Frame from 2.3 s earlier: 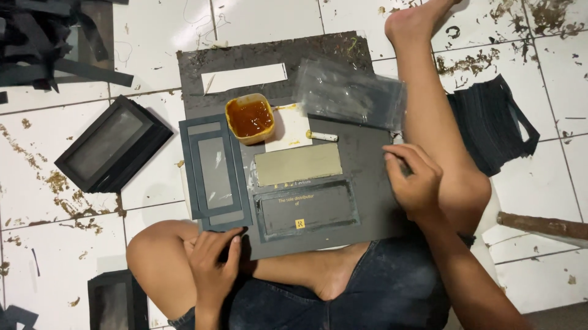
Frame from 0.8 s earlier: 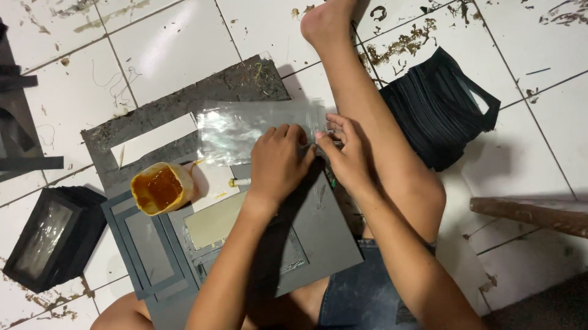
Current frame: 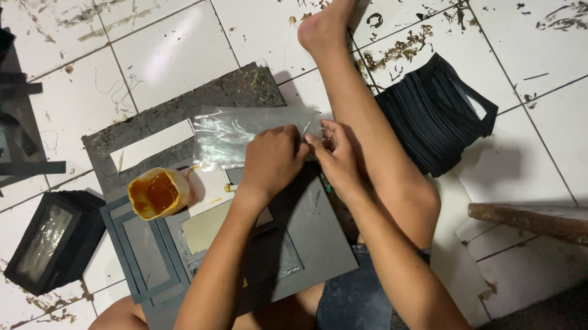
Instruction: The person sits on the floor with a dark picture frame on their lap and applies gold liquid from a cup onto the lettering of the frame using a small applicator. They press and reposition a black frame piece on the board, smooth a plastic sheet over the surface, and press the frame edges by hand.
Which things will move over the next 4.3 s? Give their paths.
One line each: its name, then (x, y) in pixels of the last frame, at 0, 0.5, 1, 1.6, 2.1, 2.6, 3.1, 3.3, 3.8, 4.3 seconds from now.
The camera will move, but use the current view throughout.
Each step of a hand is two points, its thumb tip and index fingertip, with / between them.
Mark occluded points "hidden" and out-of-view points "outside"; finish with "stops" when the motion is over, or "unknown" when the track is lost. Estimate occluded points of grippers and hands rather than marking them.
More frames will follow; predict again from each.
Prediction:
clear plastic sheet: hidden (276, 138) (208, 221) (258, 296) (272, 289) outside outside outside (218, 301) (254, 288)
clear plastic sheet: hidden hidden hidden hidden (298, 248) (365, 155) (252, 129) (254, 139) stops
left hand: (305, 147)/(292, 145) (240, 139)/(251, 141) (58, 315)/(80, 298) outside/(233, 306) (293, 309)/(279, 269) outside outside outside outside/(168, 312) (212, 321)/(222, 296)
right hand: (307, 137)/(320, 121) (295, 143)/(318, 122) (310, 184)/(283, 158) (324, 278)/(315, 251) (295, 280)/(291, 290) (420, 188)/(403, 188) (302, 124)/(298, 125) (306, 164)/(305, 151) (275, 263)/(269, 252) (303, 273)/(300, 256)

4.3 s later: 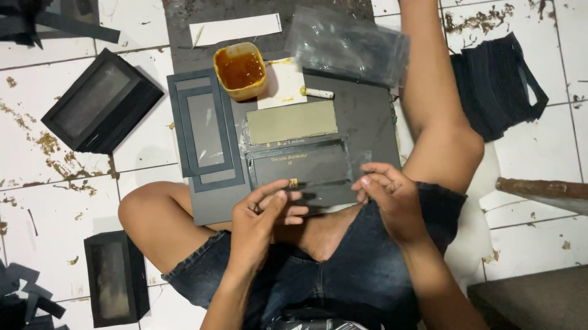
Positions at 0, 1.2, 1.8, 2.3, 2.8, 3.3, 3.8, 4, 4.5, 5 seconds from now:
clear plastic sheet: (319, 183) (305, 169) stops
left hand: (283, 197)/(288, 182) (273, 176)/(276, 168) (274, 175)/(277, 168) (276, 175)/(277, 166) (247, 183)/(246, 171) (244, 182)/(242, 168) (252, 184)/(251, 166) (237, 166)/(238, 155) (242, 151)/(236, 151) (240, 150)/(234, 149)
right hand: (366, 182)/(362, 170) (354, 159)/(351, 141) (350, 160)/(345, 141) (347, 163)/(342, 145) (346, 166)/(341, 146) (344, 165)/(340, 146) (344, 168)/(341, 151) (335, 161)/(338, 150) (261, 175)/(241, 164) (264, 207)/(247, 191)

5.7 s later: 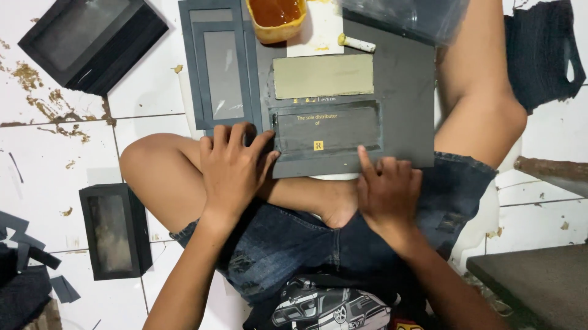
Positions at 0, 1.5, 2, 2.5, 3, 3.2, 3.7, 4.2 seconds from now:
black rectangular frame: (326, 130) (326, 130) (327, 130) (341, 131) (328, 131) stops
clear plastic sheet: (326, 130) (326, 130) (326, 130) (340, 131) (328, 131) stops
left hand: (277, 149)/(271, 134) (278, 115)/(278, 113) (280, 130)/(279, 113) (281, 171)/(303, 157) (294, 149)/(290, 113) (290, 152)/(282, 112) (288, 129)/(289, 117) (284, 127)/(288, 118)
right hand: (362, 176)/(358, 148) (388, 126)/(396, 101) (377, 124)/(383, 99) (410, 145)/(405, 145) (375, 139)/(384, 106) (374, 138)/(387, 106) (298, 155)/(302, 114) (357, 133)/(364, 104)

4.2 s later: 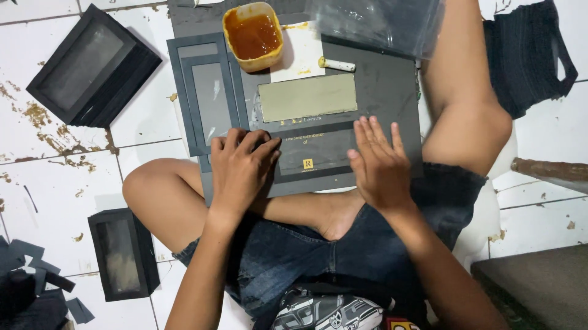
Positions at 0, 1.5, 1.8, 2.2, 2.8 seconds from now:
left hand: (277, 150)/(281, 141) (282, 167)/(281, 139) (287, 166)/(284, 140) stops
right hand: (350, 152)/(355, 123) (292, 201)/(285, 168) (343, 194)/(341, 163) (372, 190)/(379, 159) (368, 144)/(377, 113)

